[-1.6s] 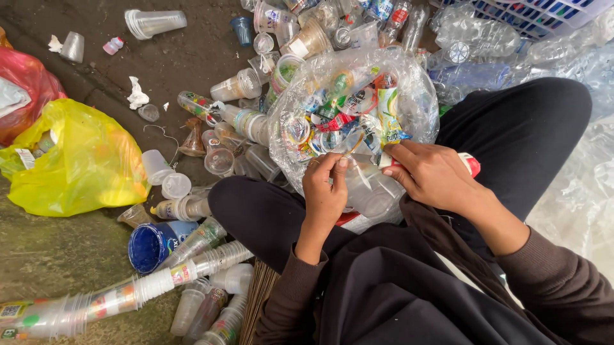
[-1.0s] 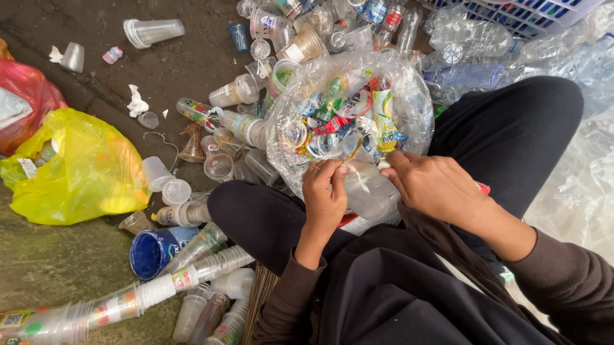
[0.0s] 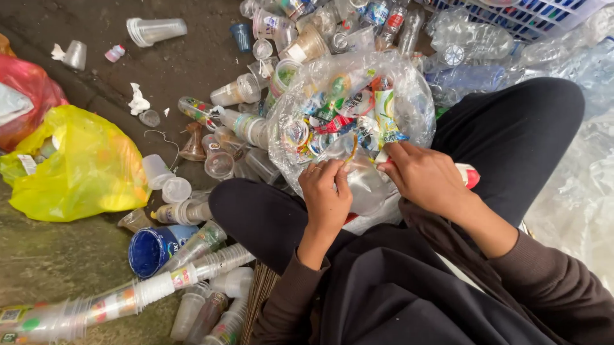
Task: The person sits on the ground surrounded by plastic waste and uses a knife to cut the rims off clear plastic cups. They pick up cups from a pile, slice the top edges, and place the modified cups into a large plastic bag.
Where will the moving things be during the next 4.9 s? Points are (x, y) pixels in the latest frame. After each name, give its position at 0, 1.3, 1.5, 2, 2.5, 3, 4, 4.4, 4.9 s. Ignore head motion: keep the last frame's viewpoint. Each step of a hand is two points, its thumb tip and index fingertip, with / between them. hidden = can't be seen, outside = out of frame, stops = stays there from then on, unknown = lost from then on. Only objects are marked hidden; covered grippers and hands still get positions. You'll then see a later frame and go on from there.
clear plastic cup with yellow-edged rim: (358, 179) (362, 191) (360, 193) (364, 202) (382, 216) (367, 210) (373, 217) (355, 144) (344, 125)
red and white utility knife: (432, 171) (418, 176) (428, 170) (419, 178) (433, 193) (422, 184) (438, 190) (429, 161) (441, 178)
left hand: (346, 166)/(348, 169) (389, 223)/(357, 148) (381, 226)/(356, 155) (367, 240)/(370, 170) (375, 255)/(383, 190) (343, 242)/(386, 184) (365, 225)/(381, 186) (302, 166)/(310, 136) (376, 152)/(369, 134)
right hand: (385, 166)/(392, 152) (387, 176)/(370, 147) (393, 179)/(385, 136) (408, 186)/(377, 140) (422, 194)/(389, 163) (415, 185)/(386, 158) (432, 191)/(400, 167) (418, 161)/(403, 121) (398, 158)/(392, 127)

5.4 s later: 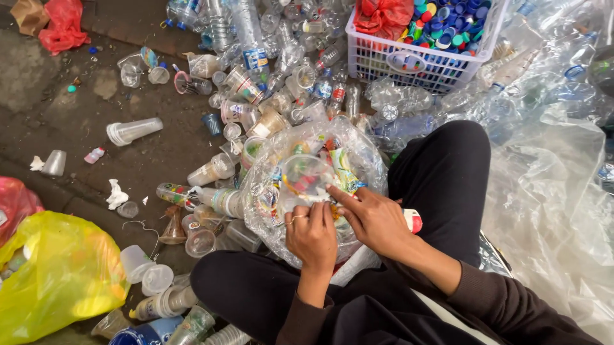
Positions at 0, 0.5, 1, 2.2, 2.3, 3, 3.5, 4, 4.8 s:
clear plastic cup with yellow-edged rim: (305, 186) (305, 202) (305, 201) (293, 199) (292, 201) (294, 206) (285, 202) (282, 208) (294, 207)
red and white utility knife: (384, 213) (385, 217) (382, 217) (366, 211) (367, 213) (367, 207) (361, 219) (355, 222) (365, 222)
left hand: (325, 199)/(323, 203) (326, 208)/(328, 211) (324, 219)/(318, 210) (312, 218)/(300, 201) (312, 211)/(302, 201) (303, 216)/(308, 212) (298, 208)/(305, 209) (299, 212)/(302, 212) (311, 211)/(315, 212)
right hand: (342, 210)/(329, 190) (338, 209)/(332, 187) (334, 212)/(330, 193) (330, 212)/(316, 189) (329, 213)/(315, 191) (328, 209)/(315, 187) (322, 218)/(310, 196) (317, 220)/(305, 202) (325, 218)/(313, 199)

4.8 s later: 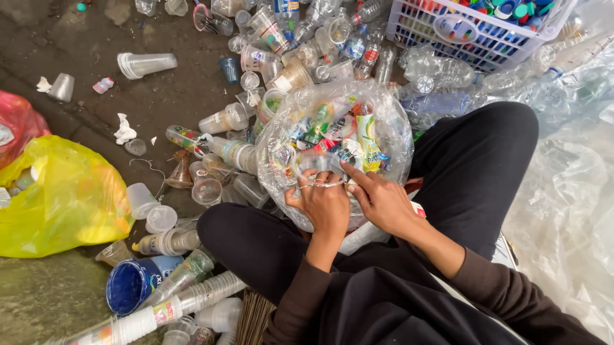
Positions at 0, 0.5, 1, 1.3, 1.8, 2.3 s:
red and white utility knife: (395, 198) (394, 194) (390, 196) (388, 195) (385, 194) (387, 180)
left hand: (338, 178)/(342, 179) (330, 178)/(340, 182) (329, 176)/(338, 178) (324, 175)/(335, 178) (323, 179)/(336, 182) (335, 185)/(347, 186)
right hand: (352, 188)/(342, 165) (353, 187)/(342, 165) (352, 186)/(338, 163) (349, 189)/(338, 164) (347, 189)/(337, 166) (362, 170)/(353, 155)

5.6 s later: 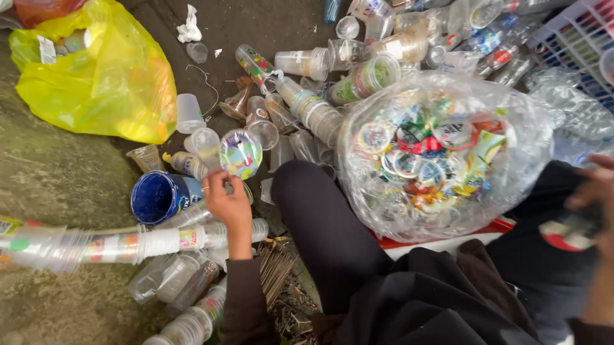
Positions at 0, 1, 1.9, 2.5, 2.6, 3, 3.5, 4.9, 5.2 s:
red and white utility knife: (568, 230) (448, 231) (442, 208) (449, 231) (452, 231) (468, 215) (466, 241) (434, 242) (463, 243)
clear plastic cup with colorful film lid: (238, 158) (366, 185) (378, 191) (389, 207) (391, 195) (384, 192) (378, 178) (372, 165) (370, 169)
black drinking straw: hidden (386, 184) (408, 219) (424, 222) (427, 222) (439, 224) (423, 218) hidden hidden
left hand: (235, 177)/(232, 175) (382, 184)/(367, 172) (363, 180)/(374, 174) (368, 168)/(380, 166) (385, 180)/(390, 178) (378, 192)/(392, 182) (361, 166)/(378, 163) (374, 168)/(383, 156) (366, 166)/(376, 158)
right hand: (573, 191)/(575, 156) (427, 230)/(425, 187) (419, 220)/(425, 206) (433, 239)/(440, 234) (437, 234)/(445, 229) (446, 210)/(452, 196) (469, 212)/(458, 206) (429, 243)/(415, 214) (424, 236)/(413, 210)

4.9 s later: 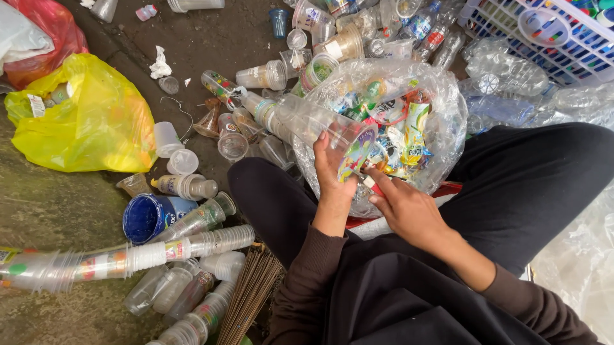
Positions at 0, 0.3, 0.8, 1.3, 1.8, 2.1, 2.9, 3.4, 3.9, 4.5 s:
red and white utility knife: (386, 195) (413, 193) (417, 185) (397, 173) (409, 200) (408, 192) (440, 156) (401, 145) (391, 149) (396, 178)
clear plastic cup with colorful film lid: (324, 132) (325, 137) (323, 141) (321, 133) (319, 130) (320, 124) (322, 137) (336, 127) (337, 134) (332, 131)
left hand: (322, 133)/(336, 124) (318, 134)/(332, 128) (320, 132)/(336, 131) (320, 134)/(336, 125) (341, 189)/(341, 121) (342, 157)/(347, 124) (316, 132)/(343, 133) (350, 148)/(352, 153) (350, 138)/(351, 146) (328, 129)/(353, 123)
right hand: (379, 195)/(366, 171) (377, 191)/(365, 169) (379, 179)/(371, 148) (384, 173)/(388, 130) (400, 175)/(379, 155) (393, 177)/(376, 156) (424, 135)/(417, 107) (382, 152)/(388, 130) (366, 141)/(375, 136) (386, 174)/(381, 168)

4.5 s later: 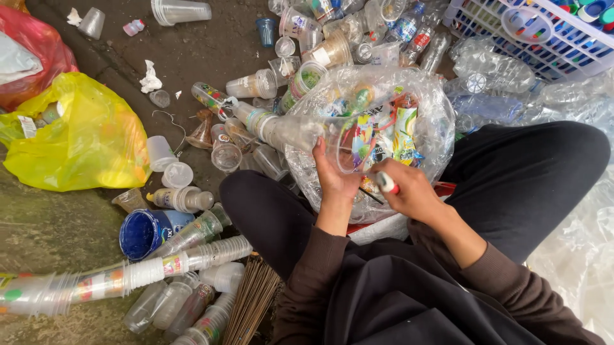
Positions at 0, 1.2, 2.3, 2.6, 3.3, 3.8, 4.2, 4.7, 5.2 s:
red and white utility knife: (387, 183) (387, 192) (397, 155) (383, 197) (409, 180) (402, 191) (382, 192) (401, 185) (413, 176)
clear plastic cup with colorful film lid: (321, 139) (300, 134) (296, 140) (295, 142) (306, 145) (305, 138) (295, 139) (295, 143) (303, 149)
left hand: (317, 137)/(342, 130) (316, 138)/(322, 134) (285, 138)/(308, 140) (299, 139)/(315, 136) (309, 137)/(320, 142) (300, 155)/(325, 126) (314, 147)/(313, 129) (312, 143)/(319, 136) (297, 147)/(317, 143)
right hand: (377, 180)/(371, 174) (368, 182)/(371, 178) (384, 157)/(392, 141) (361, 188)/(354, 181) (362, 173)/(364, 144) (383, 173)/(361, 161) (365, 184)/(354, 165) (360, 180)/(364, 169) (394, 140)/(388, 144)

